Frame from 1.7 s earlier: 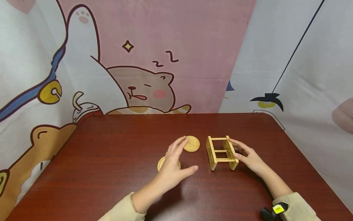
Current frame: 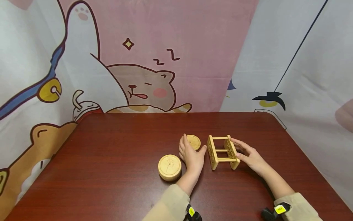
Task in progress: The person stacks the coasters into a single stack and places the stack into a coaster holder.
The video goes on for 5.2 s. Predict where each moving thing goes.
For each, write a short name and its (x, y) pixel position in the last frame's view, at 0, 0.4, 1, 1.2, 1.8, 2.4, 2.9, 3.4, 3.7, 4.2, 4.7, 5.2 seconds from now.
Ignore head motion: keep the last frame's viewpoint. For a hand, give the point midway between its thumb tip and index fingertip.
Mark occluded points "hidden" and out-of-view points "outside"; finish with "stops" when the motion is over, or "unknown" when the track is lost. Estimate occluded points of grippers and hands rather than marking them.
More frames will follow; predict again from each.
round bamboo coaster: (192, 142) (192, 142) (192, 143) (192, 143) (195, 138) (198, 135) (203, 129) (211, 128) (211, 130) (206, 137) (197, 143) (187, 151)
left hand: (198, 140) (198, 139) (196, 140) (197, 140) (199, 137) (204, 133) (208, 126) (216, 127) (217, 129) (213, 136) (206, 143) (195, 152)

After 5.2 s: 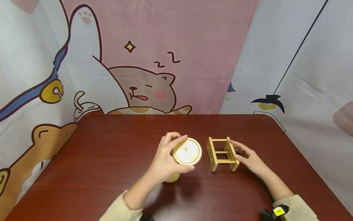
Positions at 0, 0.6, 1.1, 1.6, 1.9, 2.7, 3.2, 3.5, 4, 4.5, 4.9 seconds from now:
round bamboo coaster: (187, 152) (175, 159) (170, 161) (169, 163) stops
left hand: (195, 153) (183, 161) (178, 163) (176, 164) (175, 165) (175, 167) (175, 167) (175, 167) (174, 164) (171, 163) (169, 164)
right hand: (236, 148) (237, 148) (236, 148) (237, 148) (237, 148) (237, 148) (237, 148) (237, 148) (241, 145) (242, 142) (236, 147)

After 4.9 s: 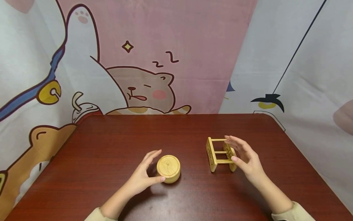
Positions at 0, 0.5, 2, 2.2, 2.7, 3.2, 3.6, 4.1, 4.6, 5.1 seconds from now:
right hand: (235, 147) (222, 158) (183, 171) (181, 171) (178, 171) (178, 172) (179, 172) (178, 171) (180, 171) (181, 168)

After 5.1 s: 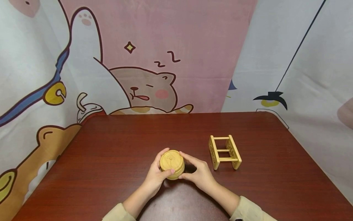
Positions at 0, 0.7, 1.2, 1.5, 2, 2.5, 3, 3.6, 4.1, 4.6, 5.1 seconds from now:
stack of round bamboo coasters: (173, 165) (174, 161) (180, 157) (186, 154) (187, 155) (187, 155) (189, 157) (191, 158) (193, 156) (196, 156) (199, 153)
left hand: (176, 160) (175, 155) (180, 150) (184, 148) (186, 149) (186, 153) (187, 156) (191, 157) (195, 156) (198, 156) (201, 153)
right hand: (183, 166) (185, 162) (189, 157) (193, 155) (193, 156) (192, 157) (193, 159) (193, 160) (195, 160) (197, 161) (200, 158)

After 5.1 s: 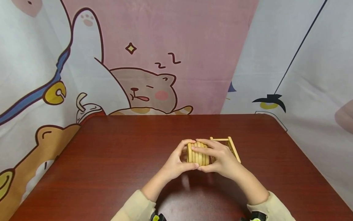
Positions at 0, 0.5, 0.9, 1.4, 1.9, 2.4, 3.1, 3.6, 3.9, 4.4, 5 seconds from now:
stack of round bamboo coasters: (199, 154) (202, 152) (205, 150) (211, 146) (216, 144) (221, 143) (225, 142) (227, 142) stops
left hand: (201, 154) (205, 152) (208, 150) (214, 146) (219, 144) (225, 142) (228, 141) (232, 141) (232, 141) (233, 142) (233, 144)
right hand: (199, 159) (203, 157) (207, 157) (214, 153) (218, 150) (224, 148) (229, 147) (231, 147) stops

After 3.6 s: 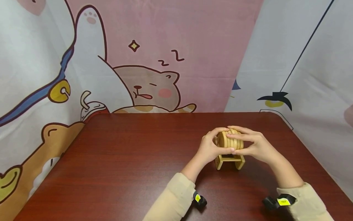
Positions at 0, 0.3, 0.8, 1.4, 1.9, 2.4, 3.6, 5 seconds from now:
stack of round bamboo coasters: (231, 141) (232, 141) (232, 142) (231, 143) (231, 146) (230, 147) stops
left hand: (236, 140) (237, 140) (237, 141) (237, 143) (237, 145) (236, 146) (233, 141) (197, 151)
right hand: (235, 146) (237, 146) (237, 146) (236, 148) (236, 150) (236, 151) (239, 148) (251, 147)

